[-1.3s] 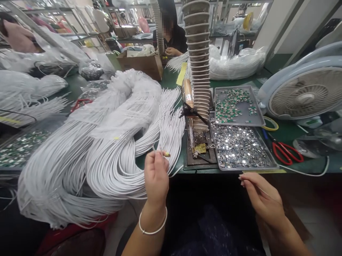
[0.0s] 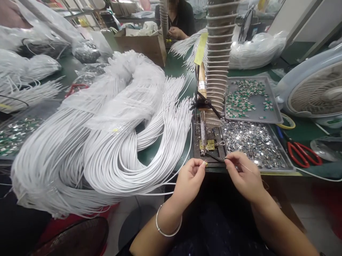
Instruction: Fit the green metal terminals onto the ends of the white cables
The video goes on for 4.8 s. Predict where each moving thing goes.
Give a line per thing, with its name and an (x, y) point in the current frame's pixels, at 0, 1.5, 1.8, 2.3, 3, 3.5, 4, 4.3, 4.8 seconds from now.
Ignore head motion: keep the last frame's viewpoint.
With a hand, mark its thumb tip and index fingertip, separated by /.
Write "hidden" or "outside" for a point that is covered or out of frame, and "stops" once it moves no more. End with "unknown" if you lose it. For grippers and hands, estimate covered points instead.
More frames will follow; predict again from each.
thin solder wire: (242, 169) hidden (225, 169) (233, 171) (227, 168) (225, 167) stops
white cable: (200, 166) (200, 167) (202, 169) (198, 167) (197, 160) stops
green metal terminal: (226, 160) (208, 167) (210, 165) (211, 162) (208, 155) stops
left hand: (208, 163)/(205, 167) (209, 164)/(206, 169) (210, 166)/(207, 171) (206, 161)/(202, 169) (203, 155)/(201, 162) (201, 154)/(200, 161) (201, 154)/(200, 160) (201, 157)/(200, 162) (202, 154)/(200, 159)
right hand: (227, 160)/(225, 161) (210, 167)/(210, 173) (215, 165)/(211, 168) (226, 167)/(223, 154) (217, 162)/(211, 161) (214, 161)/(209, 160) stops

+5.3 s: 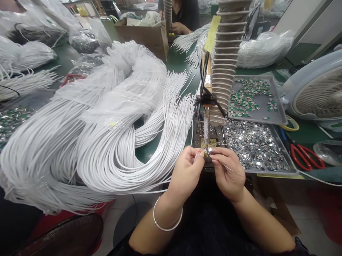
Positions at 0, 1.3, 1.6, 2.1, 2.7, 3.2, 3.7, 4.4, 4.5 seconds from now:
thin solder wire: (228, 168) (233, 170) (230, 180) (215, 177) (227, 182) (222, 174) (259, 179) (253, 175) (249, 177)
white cable: (196, 156) (199, 172) (200, 176) (193, 168) (179, 161) (198, 164) (199, 164) (203, 163) (204, 164)
green metal terminal: (209, 151) (214, 169) (213, 173) hidden hidden hidden hidden hidden hidden
green metal terminal: hidden hidden hidden hidden hidden hidden (241, 155) (234, 154) (229, 158)
left hand: (204, 151)/(202, 156) (209, 168)/(205, 175) (208, 173)/(214, 174) (201, 166)/(203, 174) (188, 156)/(189, 161) (206, 165)/(204, 165) (203, 163)/(202, 167) (206, 163)/(206, 167) (208, 163)/(206, 167)
right hand: (215, 160)/(209, 158) (234, 165)/(227, 165) (224, 178)/(216, 176) (227, 187)/(222, 181) (273, 209)/(272, 205) (233, 193)/(221, 180) (242, 158)/(240, 155) (240, 158)/(233, 154) (234, 161)/(228, 159)

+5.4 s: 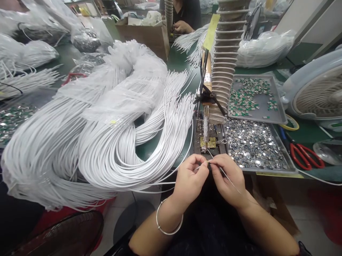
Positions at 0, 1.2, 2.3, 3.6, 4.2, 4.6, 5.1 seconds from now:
thin solder wire: (227, 176) (229, 171) (221, 160) (220, 162) (222, 161) (222, 162) (234, 179)
white cable: (200, 167) (201, 164) (201, 152) (201, 154) (200, 150) (200, 150) (201, 162)
green metal terminal: (209, 163) (211, 162) (209, 151) (209, 151) (209, 148) (209, 147) (208, 159)
left hand: (208, 162)/(205, 167) (208, 162)/(205, 168) (206, 152)/(202, 158) (209, 152)/(200, 158) (207, 150)/(199, 155) (206, 150)/(199, 155) (206, 160)/(203, 166)
right hand: (214, 165)/(208, 165) (220, 165)/(216, 158) (222, 166)/(216, 161) (223, 166)/(216, 162) (220, 163)/(214, 159) (217, 162)/(211, 158) (221, 173)/(214, 168)

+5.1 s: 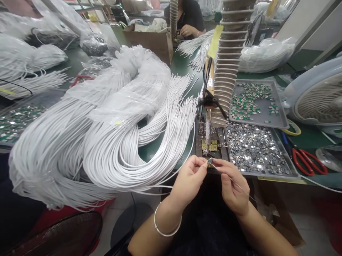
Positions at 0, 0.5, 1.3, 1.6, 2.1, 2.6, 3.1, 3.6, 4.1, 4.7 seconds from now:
thin solder wire: (235, 182) (247, 194) (252, 199) (251, 200) (269, 181) (258, 169) (250, 168) (237, 173) (238, 165) (233, 170)
white cable: (203, 164) (190, 192) (190, 192) (190, 192) hidden hidden hidden hidden hidden hidden
white cable: hidden (182, 151) (178, 148) (180, 163) (234, 188) (209, 164) (209, 162) (209, 166) (210, 168) (209, 171)
green metal terminal: (210, 161) (219, 185) hidden hidden hidden hidden hidden hidden hidden hidden
green metal terminal: hidden hidden hidden hidden hidden (236, 150) (231, 155) (214, 165) (223, 163) (215, 171)
left hand: (208, 163)/(204, 169) (189, 159)/(192, 159) (181, 156)/(181, 148) (180, 168)/(182, 165) (231, 188)/(231, 198) (210, 166)/(209, 168) (209, 159)/(212, 167) (213, 165)/(213, 171) (213, 166)/(211, 172) (215, 169)/(212, 173)
right hand: (222, 176)/(215, 171) (239, 191)/(232, 187) (241, 193)/(233, 191) (240, 194)/(233, 191) (255, 168)/(248, 164) (239, 153)/(234, 153) (235, 159)/(229, 157) (219, 165)/(216, 169) (225, 161)/(223, 169) (216, 167)/(215, 172)

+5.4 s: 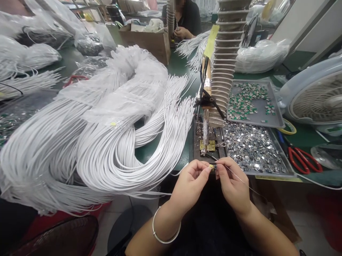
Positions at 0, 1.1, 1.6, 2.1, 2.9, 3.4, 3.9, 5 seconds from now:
thin solder wire: (236, 176) (227, 165) (221, 163) (233, 170) (231, 169) (231, 171) stops
white cable: (207, 169) (204, 165) (203, 158) (202, 156) (201, 153) (201, 153) (201, 156) (201, 156)
green metal terminal: (214, 167) (212, 164) (211, 156) (210, 155) (209, 152) (209, 151) (208, 154) (208, 154)
left hand: (213, 167)/(209, 173) (210, 165)/(204, 172) (211, 158)/(202, 164) (209, 157)/(201, 163) (206, 154)/(200, 160) (207, 153)/(200, 159) (207, 155)/(200, 161) (205, 155)/(203, 162)
right hand: (219, 166)/(215, 166) (226, 169)/(218, 161) (224, 166)/(218, 165) (223, 166)/(217, 164) (220, 164)/(214, 161) (217, 162)/(212, 159) stops

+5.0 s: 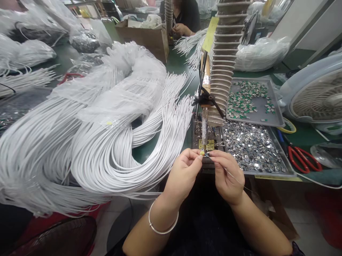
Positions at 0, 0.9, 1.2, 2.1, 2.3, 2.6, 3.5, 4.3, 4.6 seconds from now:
thin solder wire: (229, 172) (226, 172) (227, 175) (256, 202) (270, 191) hidden hidden hidden hidden
white cable: (200, 156) (198, 156) (199, 159) (187, 194) (187, 194) (187, 194) hidden hidden hidden
green metal terminal: (207, 154) (207, 153) (207, 156) (204, 186) hidden hidden hidden hidden hidden
left hand: (204, 155)/(202, 162) (202, 155)/(200, 162) (202, 158)/(199, 164) (177, 155)/(173, 148) (177, 153)/(174, 147) (178, 154)/(176, 151) (172, 153)/(176, 150) (174, 154)/(177, 149) (176, 152)/(178, 150)
right hand: (216, 164)/(209, 160) (214, 163)/(207, 159) (215, 167)/(209, 162) (243, 195)/(238, 190) (260, 183)/(253, 176) (242, 111)/(237, 113) (210, 80)/(213, 80) (206, 80)/(210, 78) (217, 71)/(221, 69)

